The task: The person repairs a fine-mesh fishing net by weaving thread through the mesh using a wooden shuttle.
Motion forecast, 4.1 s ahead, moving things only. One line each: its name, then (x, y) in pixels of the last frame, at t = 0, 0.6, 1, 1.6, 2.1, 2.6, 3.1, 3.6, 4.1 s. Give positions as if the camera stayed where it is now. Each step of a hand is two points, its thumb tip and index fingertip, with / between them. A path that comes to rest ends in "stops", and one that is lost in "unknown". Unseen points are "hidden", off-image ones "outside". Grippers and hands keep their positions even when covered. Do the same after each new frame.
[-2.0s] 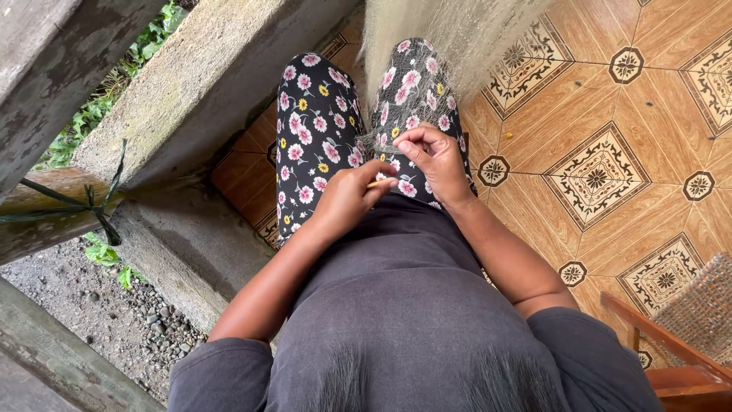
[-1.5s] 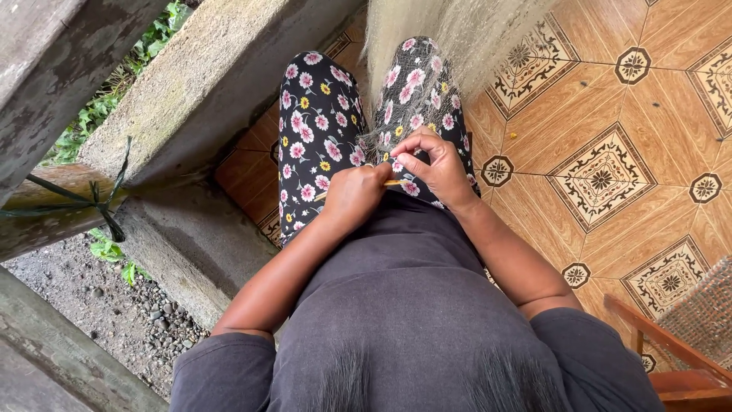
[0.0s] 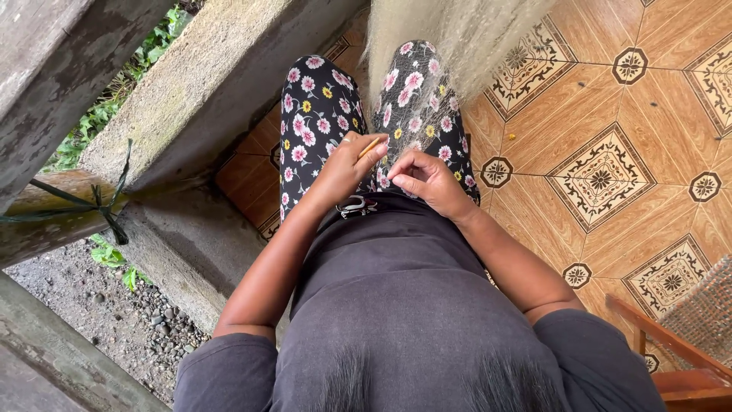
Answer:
wooden netting shuttle: (359, 157) (342, 143) (323, 136) (299, 142) (317, 141) (322, 137) (329, 140) (353, 138) (393, 123)
left hand: (384, 151)/(387, 139) (366, 132)/(363, 140) (344, 122)/(342, 132) (316, 132)/(312, 141) (336, 130)/(331, 137) (341, 128)/(333, 132) (347, 129)/(338, 133) (355, 143)/(359, 141) (420, 137)/(415, 125)
right hand: (393, 181)/(393, 177) (417, 144)/(409, 139) (430, 138)/(419, 139) (421, 140)/(412, 147) (418, 145)/(409, 150) (418, 147)/(404, 131) (418, 144)/(404, 127) (434, 132)/(426, 130) (439, 141)/(432, 144)

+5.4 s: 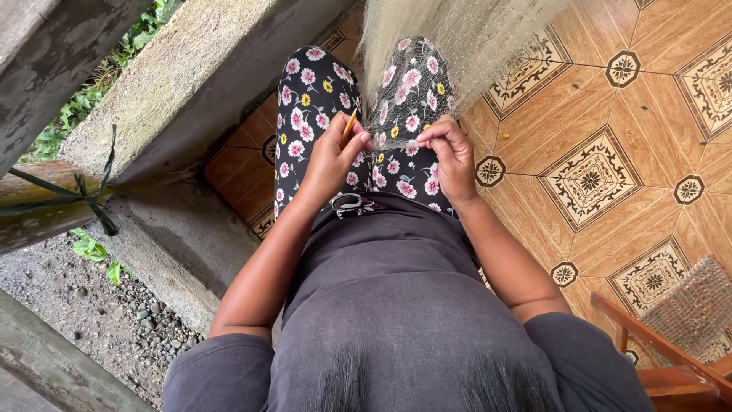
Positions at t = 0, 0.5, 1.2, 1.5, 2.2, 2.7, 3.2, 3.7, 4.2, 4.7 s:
wooden netting shuttle: (344, 137) (348, 140) (347, 143) (341, 136) (339, 146) (337, 146) (340, 147) (332, 144) (359, 151) (399, 196)
left hand: (370, 134)/(366, 137) (376, 141)/(370, 143) (373, 138)/(369, 140) (365, 129)/(360, 131) (352, 124)/(351, 125) (350, 125)/(347, 128) (355, 128)/(352, 132) (352, 125)/(347, 128) (392, 153)/(381, 123) (400, 197)/(400, 193)
right hand: (428, 136)/(418, 142) (412, 129)/(412, 120) (406, 131)/(407, 128) (404, 135)/(408, 131) (403, 140)/(408, 138) (405, 140)/(409, 139) (408, 140)/(410, 140) (423, 145)/(427, 145) (421, 145)/(410, 146) (419, 152)/(410, 148)

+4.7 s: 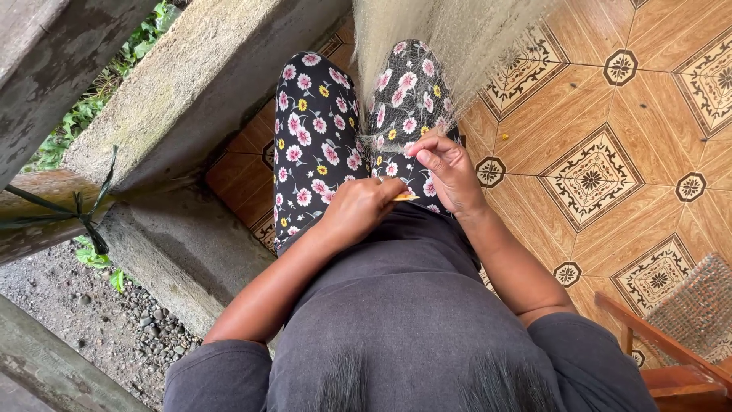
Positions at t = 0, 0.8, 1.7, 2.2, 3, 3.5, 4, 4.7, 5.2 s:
wooden netting shuttle: (396, 198) (396, 200) (371, 214) (388, 231) (359, 133) stops
silver metal scissors: (354, 204) (354, 204) (354, 204) (354, 204) (354, 204) (345, 207) (326, 189) (336, 176) (397, 176)
fine-mesh fishing net: (428, 49) (423, 54) (412, 49) (414, 45) (415, 52) (416, 48) (416, 53) (416, 57) (412, 52)
left hand: (397, 199)/(397, 195) (417, 192)/(408, 200) (393, 200)/(382, 205) (406, 214)/(394, 214) (349, 183)/(344, 163) (325, 200)/(329, 201) (298, 177)/(305, 168) (333, 198)/(335, 183) (380, 188)/(411, 165)
right hand: (414, 154)/(405, 150) (418, 160)/(416, 166) (428, 145)/(423, 126) (393, 178)/(369, 178) (424, 139)/(410, 150) (452, 156)/(439, 165) (466, 137)/(456, 155) (465, 137)/(463, 153) (459, 141)/(458, 159)

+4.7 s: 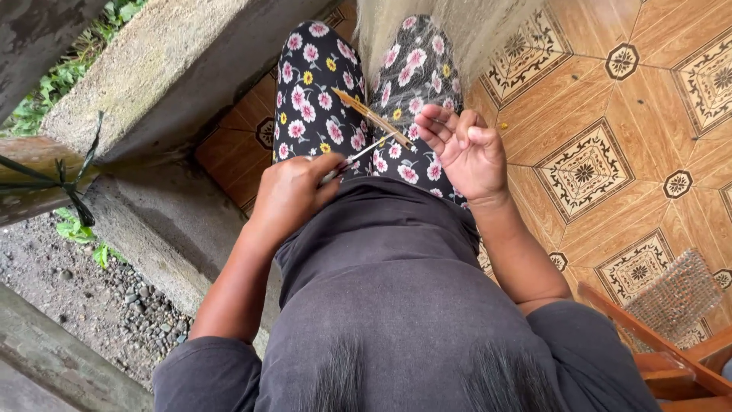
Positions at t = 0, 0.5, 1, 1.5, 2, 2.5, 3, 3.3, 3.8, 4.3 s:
silver metal scissors: (348, 161) (416, 164) (401, 182) (415, 173) (412, 174) (412, 176) (416, 185) (394, 158) (417, 135) (382, 116)
fine-mesh fishing net: (428, 41) (423, 35) (425, 33) (437, 21) (433, 24) (434, 24) (436, 25) stops
left hand: (333, 185)/(336, 169) (383, 177)/(416, 154) (389, 209)/(396, 181) (400, 199)/(398, 178) (397, 196)/(395, 179) (399, 197)/(396, 182) (398, 198)/(401, 184) (390, 166)/(394, 142) (413, 144)/(417, 124) (403, 134)/(400, 137)
right hand: (472, 128)/(469, 144) (466, 132)/(463, 150) (461, 137)/(457, 152) (449, 147)/(445, 160) (449, 148)/(447, 161) (449, 150)/(447, 164) (453, 139)/(445, 155) (438, 139)/(438, 128) (418, 141)/(432, 135) (442, 125)/(440, 123)

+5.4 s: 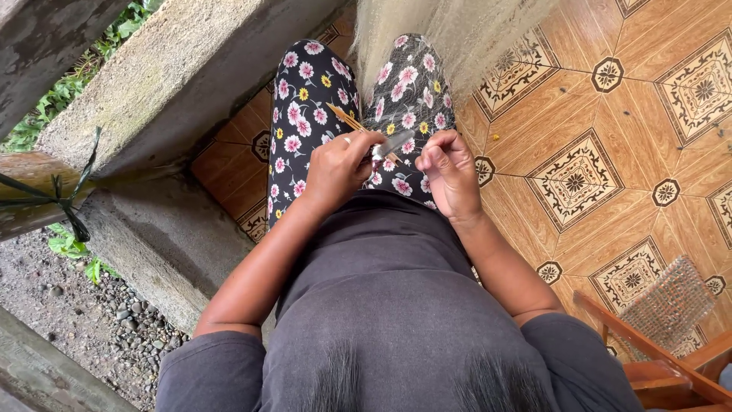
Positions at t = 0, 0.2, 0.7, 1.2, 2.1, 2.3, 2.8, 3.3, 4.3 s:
wooden netting shuttle: (358, 127) (358, 127) (358, 127) (358, 127) (375, 133) (344, 131) (382, 221) (385, 213) (373, 206)
silver metal scissors: (380, 151) (374, 165) (352, 198) (376, 191) stops
left hand: (376, 156)/(382, 140) (359, 178)/(364, 156) (338, 209)/(344, 189) (350, 153)/(354, 153) (377, 128)/(372, 134) (340, 121)/(341, 123) (378, 221)/(381, 220) (382, 216)/(389, 199) (330, 89)/(328, 92)
right hand: (431, 148)/(432, 148) (438, 145)/(438, 146) (435, 146)/(436, 148) (441, 146)/(443, 146) (437, 150)/(439, 150) (444, 140)/(447, 140) (443, 121)/(439, 114) (431, 121)/(432, 105) (449, 130)/(449, 127)

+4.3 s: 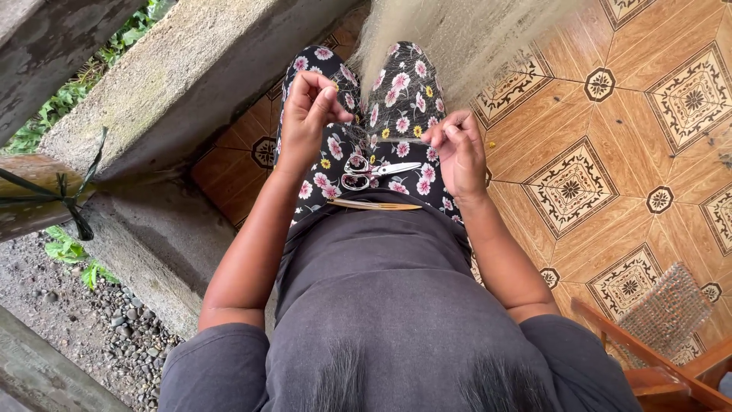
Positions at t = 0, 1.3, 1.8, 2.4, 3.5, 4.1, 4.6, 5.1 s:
left hand: (331, 88)/(330, 90) (344, 113)/(348, 120) (342, 107)/(347, 116) (348, 104)/(352, 114) (360, 118)/(362, 127) (358, 120)/(359, 130) (371, 127)/(351, 83) (355, 166)/(352, 163)
right hand: (448, 129)/(449, 126) (422, 124)/(422, 120) (425, 138)/(433, 122) (426, 145)/(440, 144) (400, 151)/(392, 137) (401, 143)/(394, 126) (407, 133)/(405, 132) (413, 134)/(412, 134)

